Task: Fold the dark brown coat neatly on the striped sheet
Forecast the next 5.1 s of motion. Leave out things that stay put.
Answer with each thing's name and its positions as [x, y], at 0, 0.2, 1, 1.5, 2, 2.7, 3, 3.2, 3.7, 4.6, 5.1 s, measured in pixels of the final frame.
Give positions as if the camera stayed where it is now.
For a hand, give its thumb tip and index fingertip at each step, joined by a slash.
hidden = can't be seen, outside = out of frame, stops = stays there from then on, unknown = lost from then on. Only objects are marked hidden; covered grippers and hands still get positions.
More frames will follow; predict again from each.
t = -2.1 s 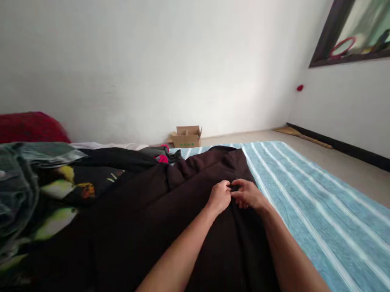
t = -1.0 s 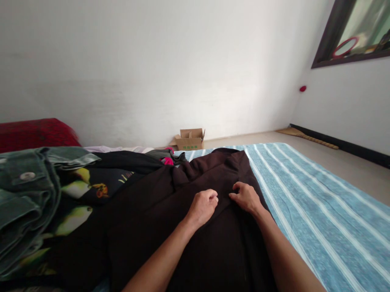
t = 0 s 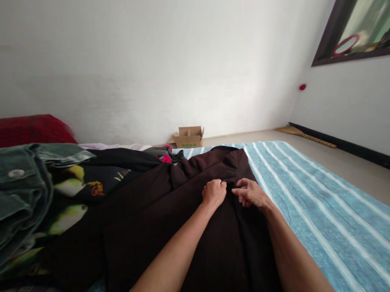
dark brown coat: [197, 214] [197, 214] [197, 214] [197, 214] [197, 213] [194, 214] [195, 218] [196, 217] [199, 217] [201, 226] [197, 231]
left hand: [223, 182]/[222, 188] [229, 185]/[224, 186] [239, 197]/[234, 195] [238, 204]/[237, 198] [235, 202]/[238, 201] [161, 206]/[159, 200] [151, 216]/[149, 212] [150, 214]/[151, 213] [262, 255]/[261, 256] [277, 271]/[277, 265] [242, 263]/[242, 263]
right hand: [233, 190]/[236, 187] [233, 196]/[235, 196] [236, 185]/[236, 192] [239, 190]/[240, 196] [238, 185]/[235, 186] [235, 190]/[232, 186] [235, 190]/[232, 185] [235, 190]/[232, 185] [237, 179]/[233, 188] [240, 188]/[240, 186] [242, 189]/[242, 186]

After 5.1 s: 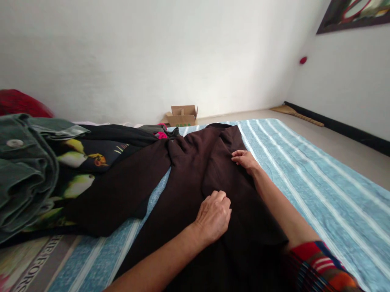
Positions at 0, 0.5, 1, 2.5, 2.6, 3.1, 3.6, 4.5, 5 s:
dark brown coat: [194, 193] [195, 190] [194, 183] [197, 182] stops
left hand: [230, 211]/[230, 211] [258, 219]/[249, 199] [242, 181]/[233, 167] [243, 183]/[235, 170] stops
right hand: [232, 160]/[232, 158] [231, 158]/[230, 155] [220, 148]/[224, 151] [225, 134]/[223, 128] [223, 136]/[221, 131] [224, 133]/[223, 131] [223, 132]/[224, 132] [226, 137]/[223, 135] [223, 134]/[220, 132]

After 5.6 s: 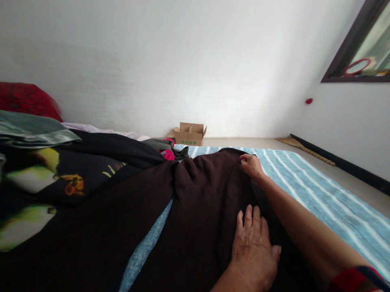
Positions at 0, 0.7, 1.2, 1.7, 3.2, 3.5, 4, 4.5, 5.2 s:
dark brown coat: [201, 219] [196, 219] [196, 219] [196, 219] [196, 219] [196, 219] [195, 219] [193, 218] [193, 214]

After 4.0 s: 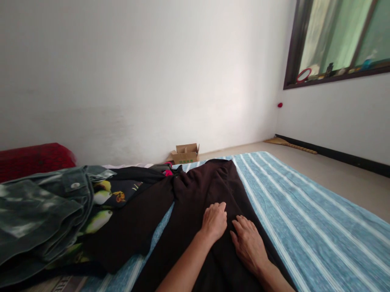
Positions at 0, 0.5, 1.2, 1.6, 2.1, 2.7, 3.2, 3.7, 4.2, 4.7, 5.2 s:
left hand: [224, 213]/[227, 207] [228, 201]/[233, 201] [224, 200]/[228, 195] [224, 199]/[228, 193] [224, 199]/[228, 190] [225, 200]/[228, 191] [226, 200]/[229, 192] [228, 196]/[226, 189] [231, 199]/[226, 189] stops

